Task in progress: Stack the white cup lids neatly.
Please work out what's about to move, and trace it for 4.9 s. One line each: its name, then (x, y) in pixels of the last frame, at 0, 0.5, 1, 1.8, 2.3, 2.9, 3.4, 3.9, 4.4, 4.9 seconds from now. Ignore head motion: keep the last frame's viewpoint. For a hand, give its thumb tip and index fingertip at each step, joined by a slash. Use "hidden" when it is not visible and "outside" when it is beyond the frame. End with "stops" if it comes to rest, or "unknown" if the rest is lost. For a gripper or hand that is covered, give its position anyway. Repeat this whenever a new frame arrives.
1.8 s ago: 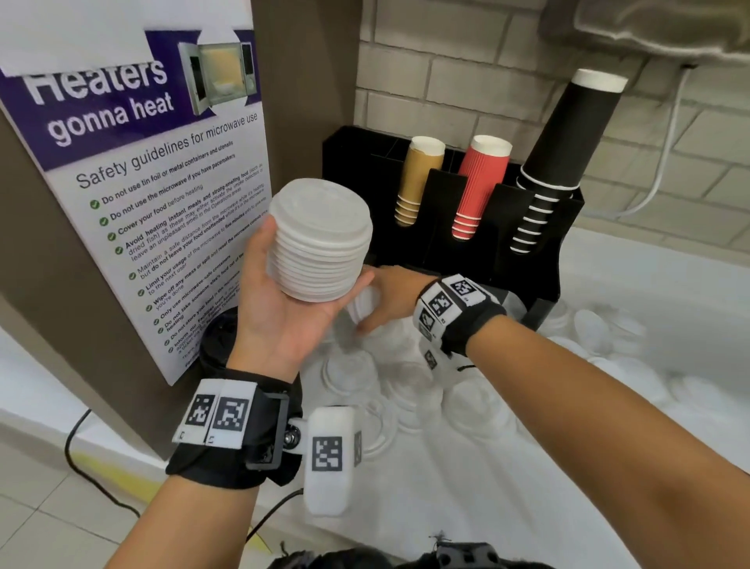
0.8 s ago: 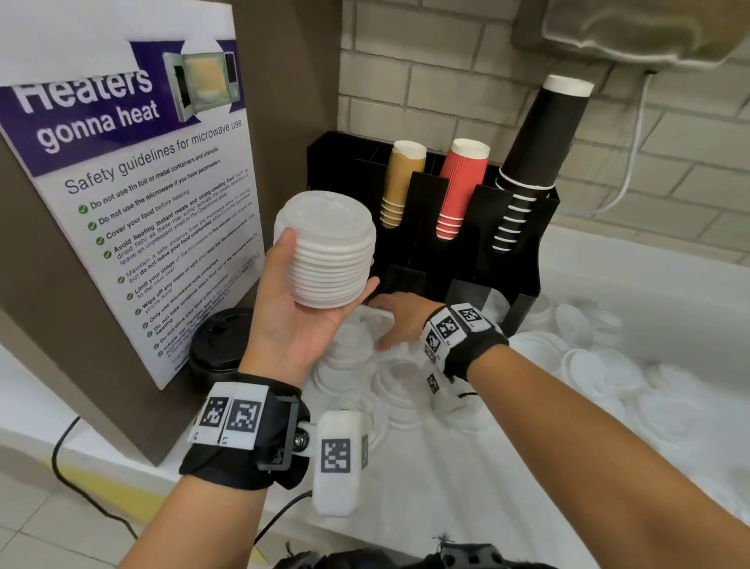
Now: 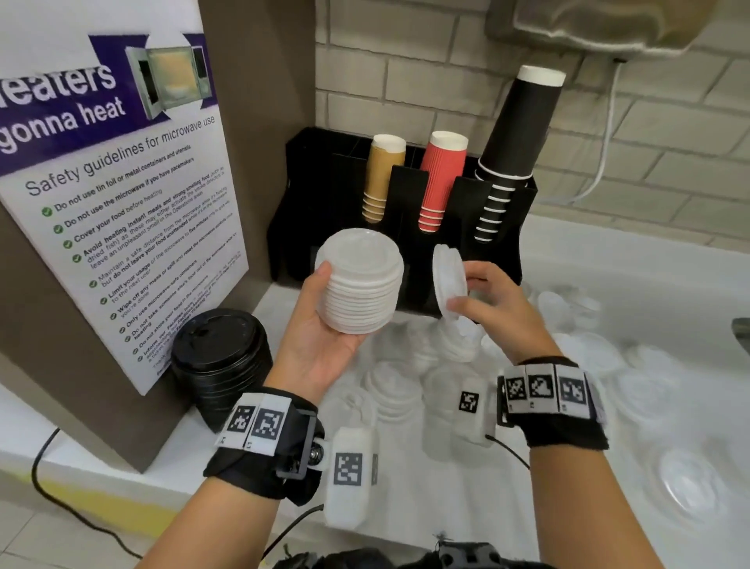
stack of white cup lids: (359, 280) (406, 318) (398, 321) (360, 283) (364, 290) (400, 317) (397, 292) (387, 277) (381, 283) (354, 261)
white cup lid: (446, 282) (422, 287) (408, 293) hidden hidden hidden hidden hidden hidden hidden
white cup lid: hidden hidden hidden (399, 336) (430, 264) (418, 286) hidden hidden hidden hidden
white cup lid: hidden hidden hidden hidden (454, 337) (454, 337) (454, 337) (446, 336) (440, 335) (434, 334)
left hand: (332, 260)/(354, 257) (388, 299)/(391, 275) (375, 295)/(387, 281) (343, 262)/(349, 251) (347, 271)/(351, 256) (390, 305)/(390, 270) (385, 277)/(382, 260) (375, 265)/(373, 243) (359, 270)/(365, 248) (333, 251)/(336, 228)
right hand: (443, 301)/(451, 270) (431, 308)/(430, 270) (409, 316)/(405, 282) (410, 362)/(393, 320) (433, 265)/(433, 229) (417, 297)/(417, 275) (483, 261)/(477, 239) (432, 360)/(438, 310) (398, 327)/(396, 286) (467, 433)/(435, 368)

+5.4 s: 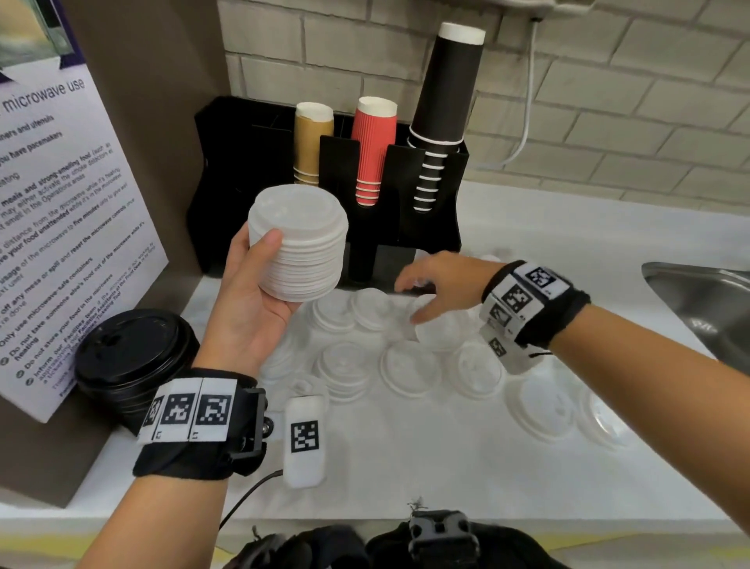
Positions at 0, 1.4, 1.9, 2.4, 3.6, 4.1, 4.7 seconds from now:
stack of white cup lids: (299, 243) (406, 326) (414, 325) (344, 282) (337, 281) (389, 301) (414, 325)
white cup lid: (441, 325) (437, 298) (445, 300) hidden hidden hidden hidden
white cup lid: hidden hidden hidden (430, 331) (405, 284) (450, 274) (435, 296)
left hand: (273, 233)/(277, 210) (401, 323)/(395, 279) (415, 318)/(403, 277) (330, 289)/(324, 247) (319, 280)/(316, 249) (382, 298)/(367, 264) (409, 320)/(398, 281)
right hand: (408, 324)/(393, 288) (435, 311)/(434, 270) (421, 325)/(426, 291) (435, 334)/(430, 299) (401, 295)/(403, 258) (450, 301)/(460, 238) (432, 318)/(429, 277)

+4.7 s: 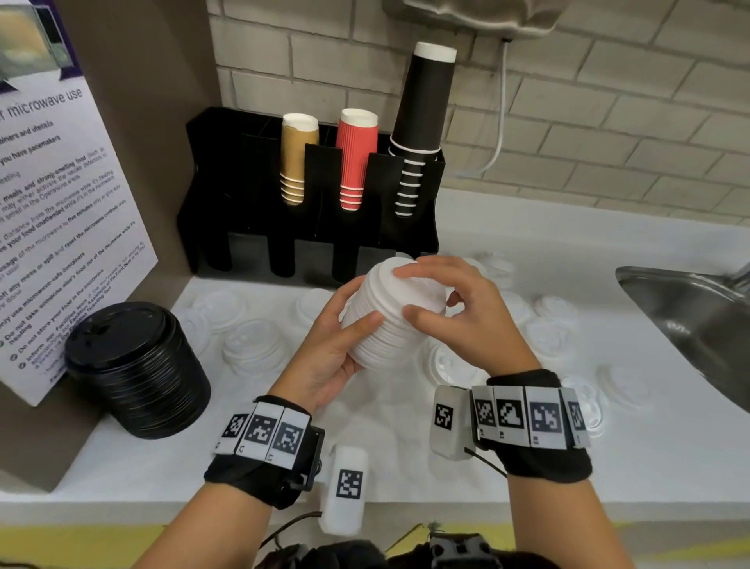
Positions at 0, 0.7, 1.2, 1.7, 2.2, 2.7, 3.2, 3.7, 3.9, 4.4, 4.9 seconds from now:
stack of white cup lids: (387, 317) (347, 284) (345, 281) (353, 280) (377, 287) (404, 310) (410, 317) (430, 365) (427, 372) (409, 372) (413, 373)
white cup lid: hidden (440, 360) (441, 352) (441, 353) (461, 262) (428, 280) (423, 287) hidden hidden hidden hidden
left hand: (382, 312)/(374, 277) (331, 285)/(330, 253) (327, 281)/(324, 251) (336, 277)/(336, 255) (362, 284)/(355, 260) (389, 308)/(385, 274) (391, 303)/(388, 282) (409, 324)/(435, 341) (411, 329)/(427, 352) (386, 316)/(409, 338) (390, 321)/(401, 334)
right hand: (402, 309)/(398, 271) (435, 397)/(438, 334) (440, 362)/(447, 321) (443, 369)/(428, 324) (469, 275)/(471, 233) (429, 292)/(430, 264) (413, 310)/(419, 273) (428, 387)/(434, 314) (424, 396)/(434, 321) (401, 414)/(411, 317) (506, 417)/(494, 364)

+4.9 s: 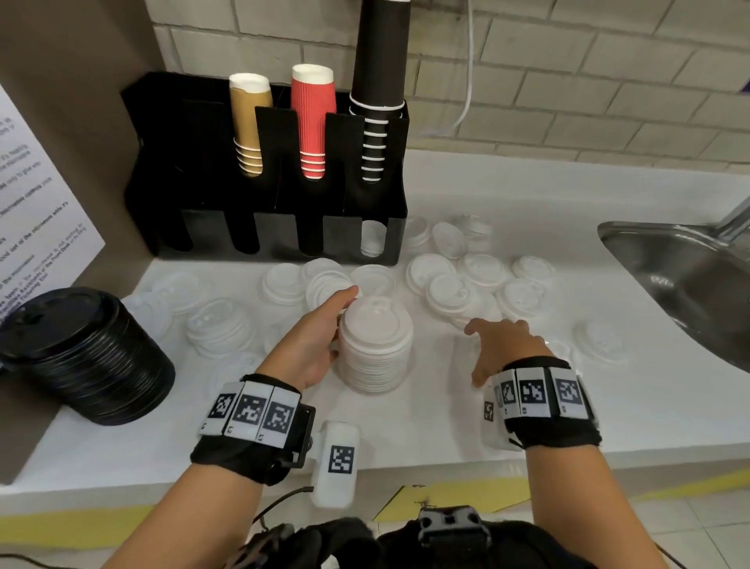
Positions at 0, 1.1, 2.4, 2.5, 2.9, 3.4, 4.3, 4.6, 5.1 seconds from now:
white cup lid: (478, 355) (374, 313) hidden hidden hidden hidden hidden hidden hidden
white cup lid: (429, 272) (429, 272) (413, 277) (411, 277) (424, 234) (393, 300) (376, 312) hidden hidden
left hand: (354, 291)/(368, 304) (385, 362)/(361, 304) (390, 358)/(367, 298) (390, 358)/(367, 298) (390, 360)/(366, 295) (391, 361)/(366, 296) (387, 363)/(365, 290) (390, 349)/(369, 291) (388, 351)/(368, 291)
right hand: (478, 380)/(468, 328) (372, 333)/(365, 289) (435, 299)/(395, 260) (429, 301)/(392, 262) (416, 258)/(419, 211) (388, 321)/(391, 270) (383, 339)/(379, 291) (429, 279)/(436, 258) (415, 280)/(432, 262)

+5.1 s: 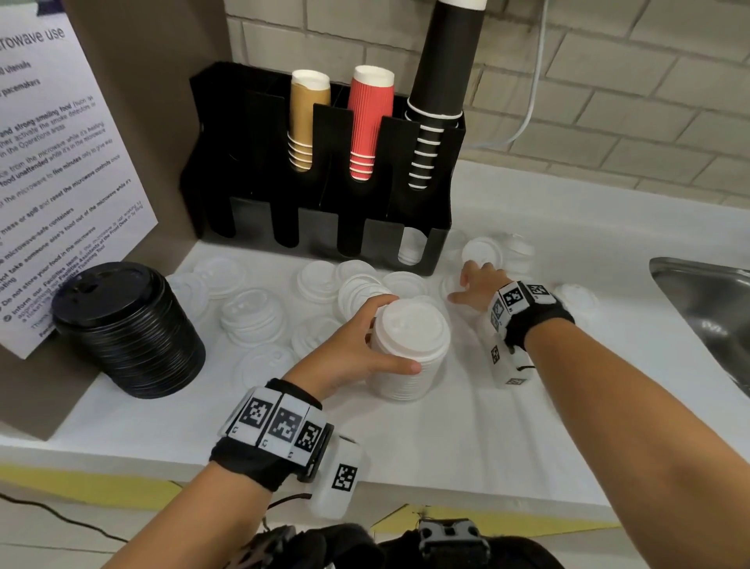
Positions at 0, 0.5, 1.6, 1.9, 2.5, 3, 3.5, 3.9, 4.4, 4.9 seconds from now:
white cup lid: (459, 289) (434, 296) hidden hidden hidden hidden hidden hidden hidden hidden
glossy white cup lid: (587, 406) (587, 406) (578, 398) (577, 397) (440, 335) (414, 333) hidden hidden hidden hidden
white cup lid: hidden hidden hidden hidden hidden hidden (555, 379) (556, 381) (435, 309) (415, 319)
right hand: (449, 293)/(469, 278) (436, 285)/(434, 279) (496, 341)/(530, 310) (551, 406)/(583, 362) (412, 345)/(430, 287) (396, 341)/(401, 294) (542, 369)/(584, 350) (548, 387)/(582, 364) (433, 319)/(445, 286) (408, 334)/(410, 302)

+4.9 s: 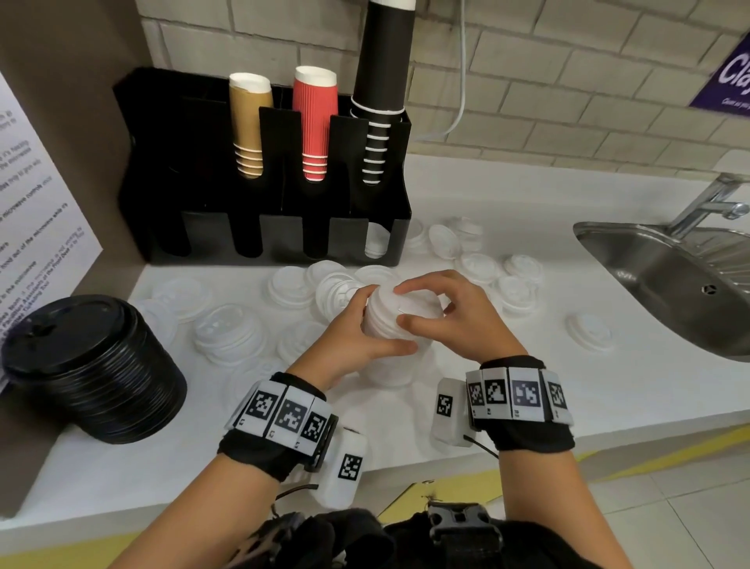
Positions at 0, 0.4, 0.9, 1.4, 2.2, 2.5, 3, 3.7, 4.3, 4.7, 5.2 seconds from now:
white cup lid: (471, 302) (471, 302) (460, 283) (473, 299) (418, 292) (404, 302) hidden hidden hidden hidden hidden
white cup lid: (516, 293) (516, 293) (516, 293) (516, 293) (516, 293) (516, 293) (516, 293) (517, 292) (487, 261) (424, 282) (414, 296)
right hand: (399, 320)/(395, 290) (442, 267)/(444, 250) (456, 303)/(450, 262) (476, 329)/(461, 286) (424, 298)/(417, 279) (404, 322)/(399, 292) (437, 289)/(432, 258) (504, 289)/(503, 265) (479, 265)/(482, 244) (415, 291)/(402, 257) (407, 323)/(389, 264)

